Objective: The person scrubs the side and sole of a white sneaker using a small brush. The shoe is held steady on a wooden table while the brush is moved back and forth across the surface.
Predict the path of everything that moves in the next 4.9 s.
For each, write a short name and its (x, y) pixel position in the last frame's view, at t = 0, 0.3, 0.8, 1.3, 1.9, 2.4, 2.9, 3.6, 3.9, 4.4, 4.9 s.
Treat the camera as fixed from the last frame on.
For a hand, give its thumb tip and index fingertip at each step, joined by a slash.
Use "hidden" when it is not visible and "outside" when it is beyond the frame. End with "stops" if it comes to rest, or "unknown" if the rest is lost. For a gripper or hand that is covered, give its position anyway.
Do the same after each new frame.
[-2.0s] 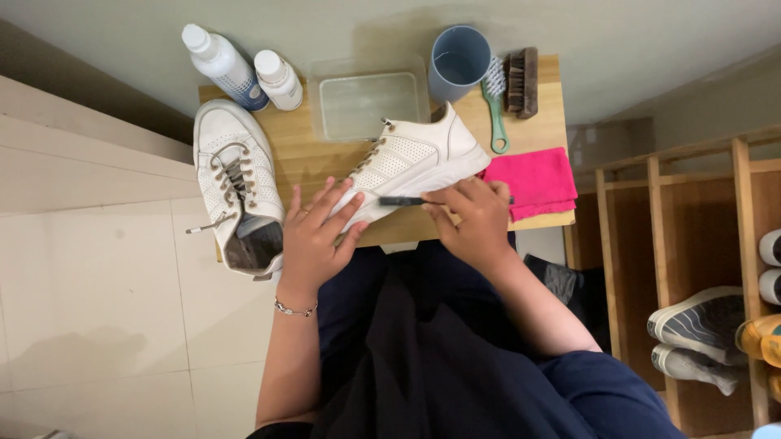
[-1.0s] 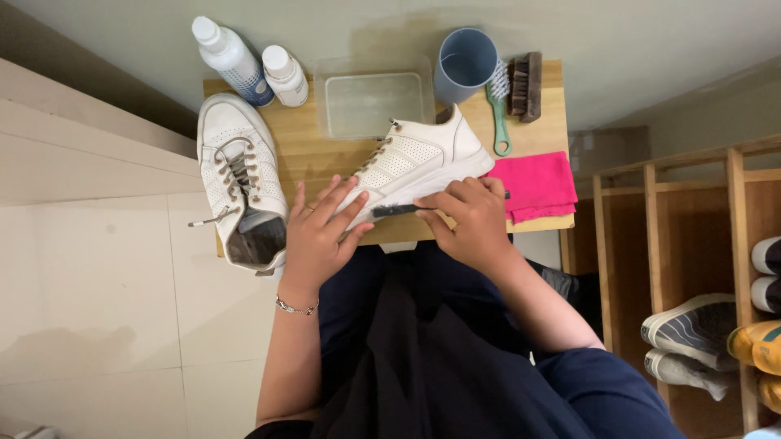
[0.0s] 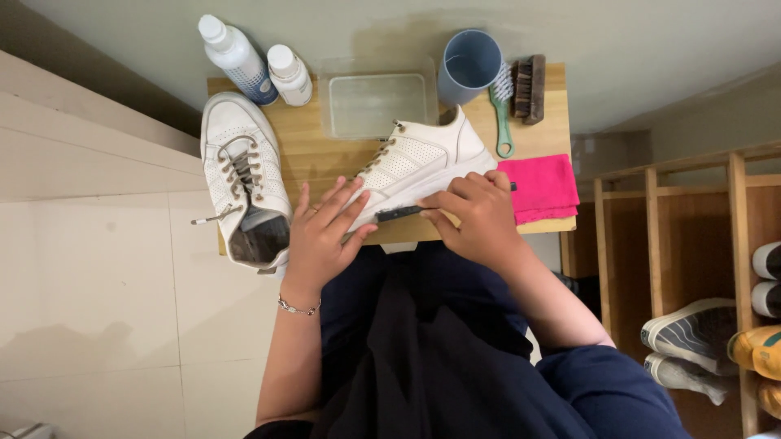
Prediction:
black toothbrush: (430, 205) (432, 197) (437, 201) (431, 206) (446, 203) (451, 203) (449, 203) (441, 196) (445, 199) (448, 197) (455, 192)
right hand: (424, 209)/(426, 205) (423, 200)/(425, 196) (428, 204)/(432, 201) (425, 208)/(428, 206) (440, 204)/(442, 202) (442, 205)/(446, 201) (441, 204)/(445, 201) (431, 199)/(435, 196) (435, 202)/(440, 199) (439, 200)/(442, 198) (445, 195)/(448, 191)

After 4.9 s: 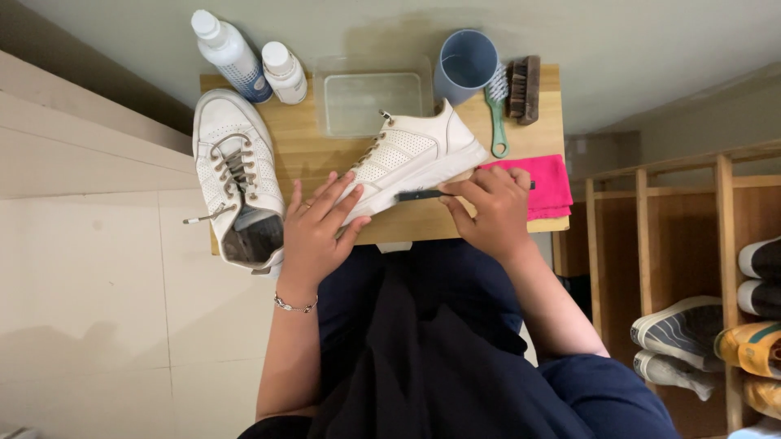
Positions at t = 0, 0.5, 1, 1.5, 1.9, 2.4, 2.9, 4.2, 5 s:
black toothbrush: (450, 191) (452, 184) (448, 187) (446, 194) (454, 191) (458, 190) (461, 193) (469, 187) (491, 176)
right hand: (440, 194)/(443, 190) (442, 190)/(444, 184) (439, 192)/(441, 187) (438, 197)/(440, 193) (446, 193)/(447, 188) (450, 191)/(453, 187) (451, 197)/(454, 191) (461, 187)/(464, 184) (480, 179)/(483, 175)

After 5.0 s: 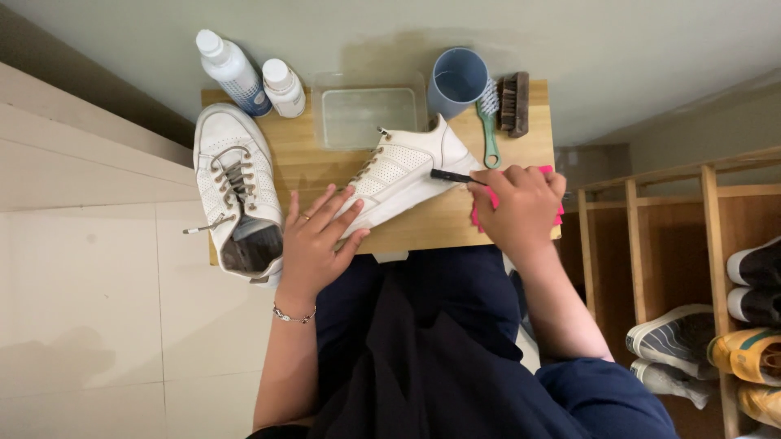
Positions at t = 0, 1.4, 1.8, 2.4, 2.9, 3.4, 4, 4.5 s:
right hand: (473, 185)/(476, 181) (485, 182)/(489, 178) (485, 186)/(487, 180) (485, 182)/(486, 176) (478, 182)/(480, 178) (478, 188)/(481, 185) (486, 190)/(490, 185) (488, 185)/(492, 178)

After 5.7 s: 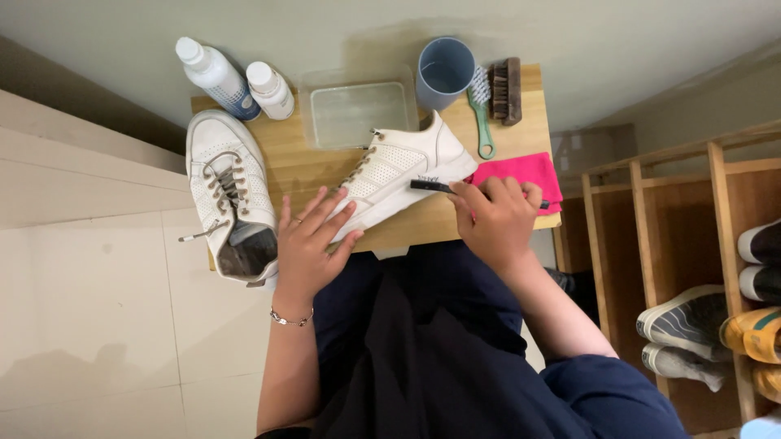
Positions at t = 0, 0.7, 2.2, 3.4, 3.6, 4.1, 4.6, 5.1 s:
black toothbrush: (464, 193) (477, 191) (452, 196) (424, 212) (423, 205) (419, 205) (427, 200) (434, 199)
right hand: (458, 193)/(461, 191) (465, 193)/(469, 188) (440, 198)/(444, 195) (414, 215)/(417, 209) (415, 210)/(416, 204) (411, 210)/(413, 205) (417, 205)/(420, 200) (423, 203)/(426, 198)

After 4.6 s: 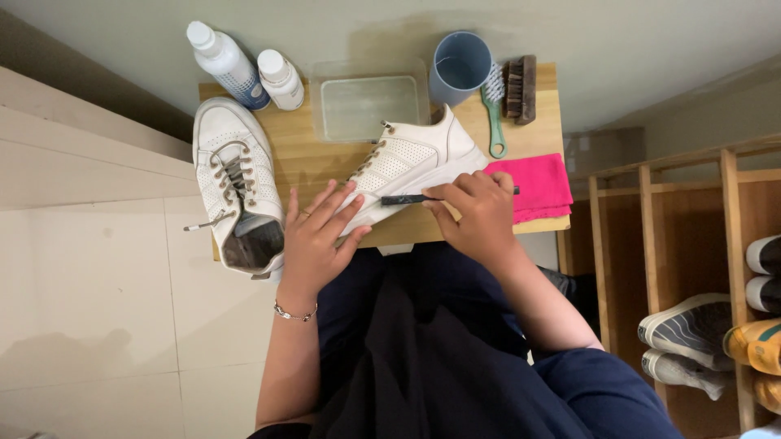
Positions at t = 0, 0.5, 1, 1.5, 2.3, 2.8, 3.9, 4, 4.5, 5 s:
black toothbrush: (434, 196) (441, 195) (452, 192) (444, 196) (469, 186) (470, 184) (465, 188) (477, 184) stops
right hand: (425, 201)/(428, 196) (430, 199)/(433, 194) (441, 196)/(444, 190) (436, 199)/(437, 194) (458, 189)/(459, 183) (460, 185)/(461, 180) (459, 191)/(460, 184) (468, 187)/(469, 180) (476, 185)/(475, 177) (472, 181)/(472, 174)

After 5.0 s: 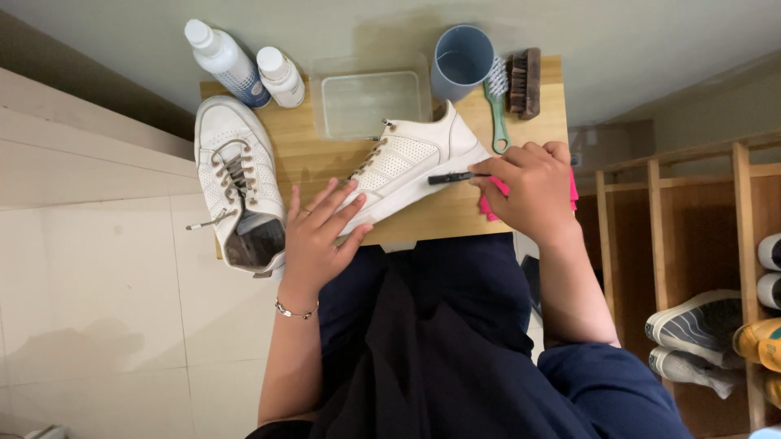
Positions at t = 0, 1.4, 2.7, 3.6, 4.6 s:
black toothbrush: (483, 174) (494, 163) (489, 166) (478, 166) (459, 184)
right hand: (475, 176)/(475, 169) (489, 169)/(490, 160) (480, 171)/(485, 165) (471, 171)/(473, 164) (450, 185)/(453, 181)

